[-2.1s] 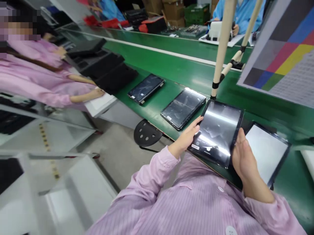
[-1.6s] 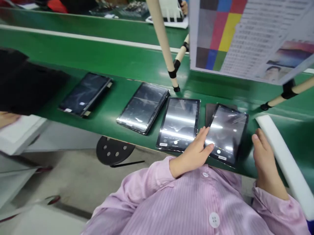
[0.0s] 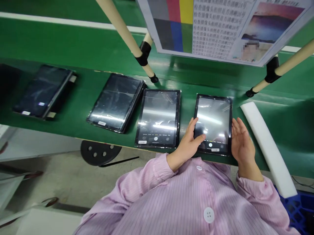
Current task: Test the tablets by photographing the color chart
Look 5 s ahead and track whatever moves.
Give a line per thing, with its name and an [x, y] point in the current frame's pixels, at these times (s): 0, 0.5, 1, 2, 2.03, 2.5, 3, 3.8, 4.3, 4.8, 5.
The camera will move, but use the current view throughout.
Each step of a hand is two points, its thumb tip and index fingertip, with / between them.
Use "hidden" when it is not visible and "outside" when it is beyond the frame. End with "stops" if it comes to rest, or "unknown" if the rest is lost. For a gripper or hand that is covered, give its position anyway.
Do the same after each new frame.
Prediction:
black tablet with white sticker: [158, 119] [158, 119] [169, 114] [165, 114] [165, 114] [165, 114] [165, 114] [165, 114] [166, 113] [163, 114] [162, 108]
white foam strip: [268, 148] [267, 139] [233, 126] [230, 125] [230, 125] [269, 151] [267, 151] [277, 144] stops
left hand: [204, 134]/[199, 118] [173, 139]/[171, 117] [139, 102]/[147, 91] [163, 152]/[169, 140] [167, 153]/[173, 141] [198, 152]/[205, 146] [192, 154]/[198, 148] [167, 147]/[173, 140] [153, 142]/[139, 113] [140, 119]/[147, 110] [122, 128]/[135, 110]
right hand: [245, 128]/[236, 117] [248, 133]/[266, 120] [232, 138]/[225, 123] [217, 128]/[210, 121] [218, 129]/[211, 121] [261, 152]/[256, 141] [261, 152]/[254, 141] [227, 142]/[239, 128] [217, 146]/[234, 128] [195, 136]/[197, 122] [186, 135]/[193, 112]

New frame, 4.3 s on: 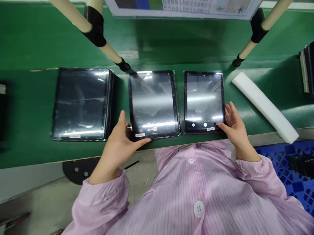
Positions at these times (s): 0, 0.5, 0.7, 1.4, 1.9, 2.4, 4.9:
black tablet with white sticker: [154, 104] [151, 103] [148, 93] outside outside [161, 70] [150, 108]
black tablet with white sticker: [204, 102] [204, 102] [204, 102] [204, 102] [204, 102] hidden outside
left hand: [149, 138]/[120, 112] [123, 113]/[129, 103] [100, 126]/[112, 103] [187, 131]/[41, 75] [187, 132]/[86, 70] [107, 115]/[95, 83] unknown
right hand: [217, 123]/[229, 102] [194, 117]/[192, 103] [186, 117]/[186, 91] [277, 57]/[216, 65] [264, 56]/[206, 47] unknown

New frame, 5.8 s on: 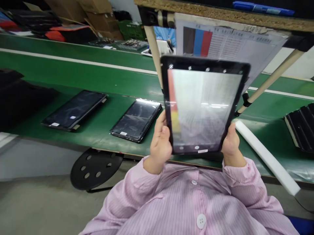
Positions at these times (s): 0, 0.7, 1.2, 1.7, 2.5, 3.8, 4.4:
black tablet with white sticker: [202, 108] [212, 131] [211, 135] [211, 135] [211, 135] [177, 130] [198, 136]
left hand: [167, 128]/[167, 109] [194, 126]/[192, 119] [192, 133]/[193, 122] [171, 132]/[172, 127] [172, 131]/[172, 123] [164, 124]/[165, 118] [184, 133]/[180, 120]

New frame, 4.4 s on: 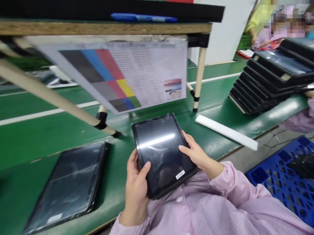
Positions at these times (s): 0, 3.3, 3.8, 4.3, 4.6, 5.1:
black tablet with white sticker: [69, 185] [69, 185] [69, 185] [69, 180] [63, 180] [84, 176]
blue pen: [144, 18] [140, 12] [175, 117] [168, 150] [169, 150] [190, 136]
yellow sheet of white labels: hidden outside [157, 145] [164, 144] [165, 145] [186, 134]
left hand: [146, 159]/[135, 147] outside [154, 160]/[162, 157] [101, 157]/[88, 148] [103, 144]/[97, 145] [54, 183]/[50, 176]
right hand: [176, 146]/[178, 130] [147, 17]/[152, 7] [168, 116]/[168, 112] [165, 150]/[164, 142] [166, 149]/[165, 143] [186, 136]/[190, 131]

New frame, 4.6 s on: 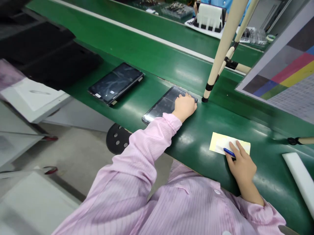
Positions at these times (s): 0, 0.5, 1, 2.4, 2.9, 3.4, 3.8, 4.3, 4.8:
black tablet with white sticker: [168, 108] [172, 113] [218, 143] stops
white foam strip: [301, 181] [301, 181] [301, 181] [274, 173] [272, 178] [269, 181] [271, 183] [272, 177] outside
blue pen: [230, 153] [261, 164] [249, 155] [272, 174] [257, 167] [253, 171] [253, 173] [252, 168] outside
yellow sheet of white labels: [230, 145] [256, 157] [268, 164] stops
left hand: [196, 103]/[191, 100] [164, 106]/[162, 97] [202, 144]/[202, 130] unknown
right hand: [229, 150]/[230, 143] [257, 160]/[262, 157] [235, 150]/[237, 141] [262, 167]/[267, 151] [252, 167]/[253, 152] [253, 170]/[250, 154] [254, 171]/[250, 156] [254, 168]/[249, 153] outside

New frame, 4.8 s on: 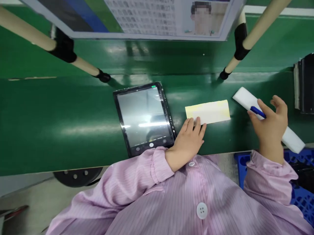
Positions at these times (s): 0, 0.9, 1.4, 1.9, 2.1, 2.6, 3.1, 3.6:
blue pen: [259, 112] [237, 121] [223, 127] [216, 127] stops
yellow sheet of white labels: [208, 112] [204, 117] [209, 112] stops
left hand: [200, 139]/[204, 124] [208, 159]/[196, 169] [205, 142]/[200, 140] [204, 142]/[205, 137] stops

